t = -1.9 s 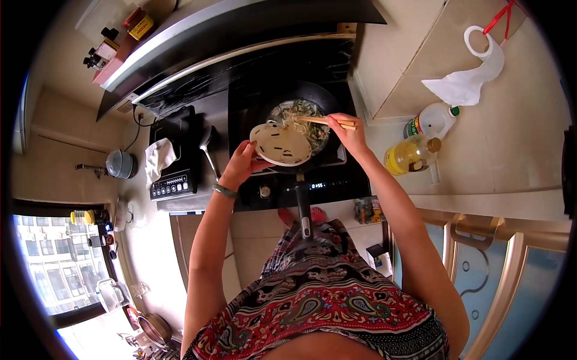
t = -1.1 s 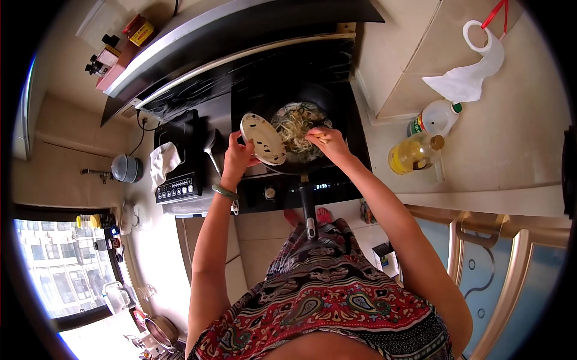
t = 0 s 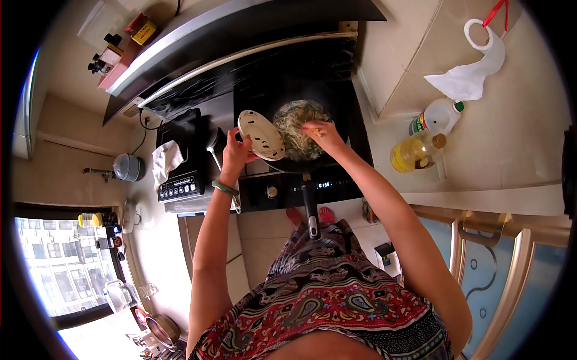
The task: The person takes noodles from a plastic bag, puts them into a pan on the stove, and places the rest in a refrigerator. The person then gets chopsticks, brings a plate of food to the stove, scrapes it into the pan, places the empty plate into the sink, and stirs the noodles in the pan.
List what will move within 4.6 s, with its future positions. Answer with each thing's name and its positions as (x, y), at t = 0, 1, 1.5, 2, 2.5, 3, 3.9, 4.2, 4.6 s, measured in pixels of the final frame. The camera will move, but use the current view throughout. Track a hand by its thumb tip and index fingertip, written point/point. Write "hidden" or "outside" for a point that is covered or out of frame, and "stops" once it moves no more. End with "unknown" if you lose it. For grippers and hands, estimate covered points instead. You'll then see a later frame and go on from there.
white shallow ceramic plate: (261, 136) (272, 133) (269, 131) (270, 131) (266, 129) (277, 140) (257, 142) (254, 139) (253, 135)
pair of wooden chopsticks: (313, 130) (307, 109) (319, 150) (314, 160) (331, 138) (326, 121) (332, 138) (314, 109) (313, 119)
noodles with green vegetables: (298, 128) (310, 129) (310, 129) (310, 129) (310, 129) (310, 129) (294, 133) stops
left hand: (250, 138)/(242, 129) (256, 137)/(255, 132) (252, 136)/(253, 133) (251, 137)/(252, 132) (247, 142)/(248, 135) (248, 145)/(257, 139) (234, 143)/(235, 136) (231, 142)/(231, 134) (233, 141)/(231, 130)
right hand: (304, 131)/(303, 127) (314, 98)/(311, 101) (321, 147)/(321, 146) (323, 156)/(319, 155) (344, 126)/(340, 133) (340, 109)/(336, 116) (328, 135)/(330, 133) (303, 111)/(302, 110) (304, 119)/(303, 117)

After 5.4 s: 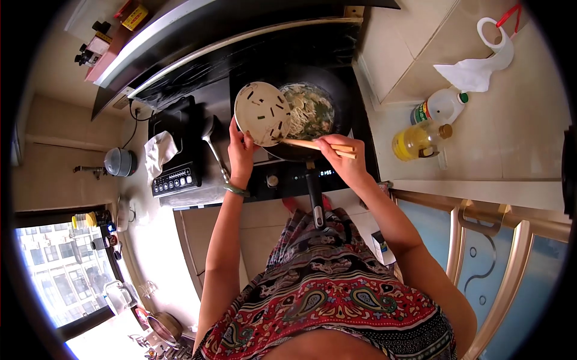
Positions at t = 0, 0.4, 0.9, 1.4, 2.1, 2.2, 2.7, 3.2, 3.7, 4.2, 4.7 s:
white shallow ceramic plate: (262, 114) (264, 116) (272, 120) (274, 122) stops
pair of wooden chopsticks: (318, 146) (322, 144) (323, 139) (309, 146) (302, 126) (292, 139) (311, 152) (321, 154) (304, 132) (311, 138) (308, 137)
left hand: (249, 132)/(236, 116) (253, 133)/(239, 117) (259, 134)/(246, 119) (261, 135)/(249, 122) stops
right hand: (319, 141)/(320, 140) (313, 144)/(316, 141) (311, 130)/(315, 129) (293, 139)/(297, 136) (297, 127)/(302, 125) (285, 145)/(290, 140) (297, 145)/(301, 142) (306, 147)/(311, 143) (300, 133)/(305, 131) stops

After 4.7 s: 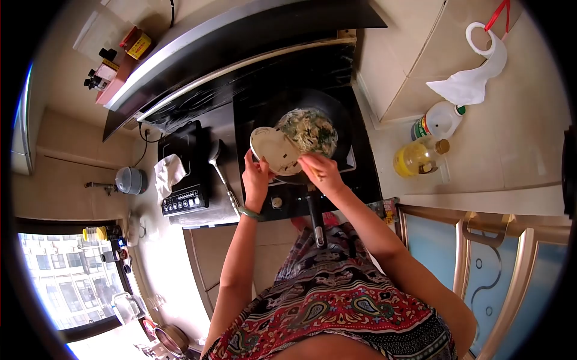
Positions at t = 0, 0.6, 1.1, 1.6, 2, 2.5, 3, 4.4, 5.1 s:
white shallow ceramic plate: (277, 151) (272, 148) (267, 143) (261, 137) (262, 138) (269, 143) (266, 142) (256, 143) (257, 146)
pair of wooden chopsticks: (307, 162) (318, 170) (312, 174) (315, 176) (326, 162) (304, 160) (314, 161) (314, 174) (332, 154)
left hand: (265, 159)/(253, 150) (262, 163)/(249, 150) (263, 163)/(246, 149) (259, 154)/(240, 144) (259, 157)/(240, 145) (265, 165)/(247, 151) (262, 162)/(244, 150) (254, 161)/(235, 152) (242, 163)/(232, 154)
right hand: (300, 162)/(303, 158) (309, 166)/(314, 161) (305, 175)/(310, 171) (313, 177)/(317, 175) (320, 165)/(326, 161) (298, 166)/(303, 160) (306, 163)/(310, 157) (315, 173)/(318, 171) (329, 152)/(331, 151)

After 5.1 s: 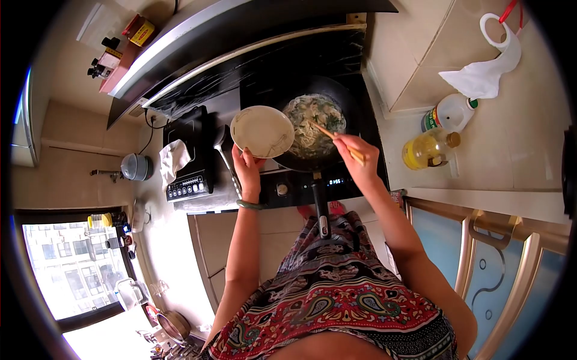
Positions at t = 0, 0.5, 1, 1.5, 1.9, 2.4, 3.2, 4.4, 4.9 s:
white shallow ceramic plate: (262, 131) (298, 143) (277, 146) (286, 145) (290, 143) (289, 141) (263, 137) (260, 128) (262, 122)
pair of wooden chopsticks: (339, 141) (330, 129) (350, 130) (314, 164) (322, 131) (311, 147) (322, 117) (335, 131) (325, 153)
left hand: (246, 149)/(236, 140) (268, 146)/(278, 142) (244, 158)/(254, 149) (252, 155)/(263, 146) (259, 150)/(267, 142) (265, 144)/(272, 139) (241, 142)/(242, 136) (252, 144)/(237, 134) (264, 140)/(242, 130)
right hand: (336, 140)/(338, 138) (328, 128)/(329, 124) (362, 126)/(358, 125) (319, 158)/(317, 156) (322, 130)/(325, 126) (306, 144)/(308, 141) (309, 116)/(307, 112) (330, 128)/(332, 126) (327, 148)/(328, 146)

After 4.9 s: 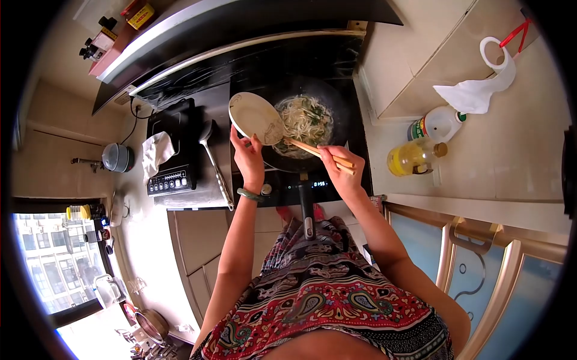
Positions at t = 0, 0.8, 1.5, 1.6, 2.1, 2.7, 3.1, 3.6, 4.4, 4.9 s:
white shallow ceramic plate: (256, 119) (251, 128) (232, 137) (231, 139) (237, 128) (242, 123) (241, 125) (243, 123) (232, 140) (227, 149)
pair of wooden chopsticks: (320, 154) (317, 144) (314, 135) (328, 141) (326, 138) (313, 155) (324, 145) (311, 154) (310, 108) (309, 132)
noodles with green vegetables: (305, 124) (298, 121) (290, 129) (291, 130) (290, 127) (292, 127) (293, 128) (293, 125) (291, 126) (298, 122)
left hand: (256, 137)/(235, 125) (246, 146)/(227, 134) (219, 155)/(210, 147) (217, 157)/(209, 148) (237, 149)/(220, 140) (247, 144)/(225, 138) (248, 147)/(222, 139) (250, 145)/(224, 137) (233, 162)/(214, 155) (222, 173)/(208, 164)
right hand: (322, 149)/(323, 148) (312, 146)/(312, 143) (309, 137)/(310, 134) (315, 138)/(317, 135) (329, 134)/(327, 133) (320, 151)/(319, 148) (329, 141)/(327, 138) (313, 153)/(314, 150) (298, 106)/(297, 104) (300, 134)/(299, 132)

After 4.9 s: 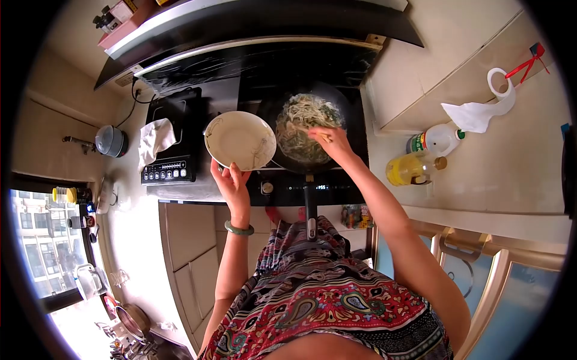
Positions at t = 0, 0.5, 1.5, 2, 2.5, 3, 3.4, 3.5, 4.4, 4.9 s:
white shallow ceramic plate: (240, 141) (234, 148) (224, 156) (233, 156) (229, 183) (157, 274) (147, 333) (152, 347) (185, 355) (184, 351)
pair of wooden chopsticks: (320, 135) (334, 111) (329, 115) (321, 147) (352, 146) (351, 113) (156, 180) (124, 204) (104, 325) (105, 334)
left hand: (232, 166)/(217, 155) (223, 172)/(212, 161) (214, 181)/(205, 170) (217, 182)/(212, 170) (211, 215)/(210, 198) (164, 297)/(157, 283) (159, 346)/(155, 339) (164, 358)/(161, 353) (190, 359)/(189, 358) (191, 354)/(191, 355)
right hand: (311, 136)/(310, 134) (335, 108)/(335, 105) (328, 109)/(331, 110) (315, 146)/(317, 143) (353, 141)/(354, 139) (378, 121)/(367, 116) (173, 185)/(171, 178) (131, 204)/(131, 201) (104, 335)/(104, 331) (107, 345)/(107, 340)

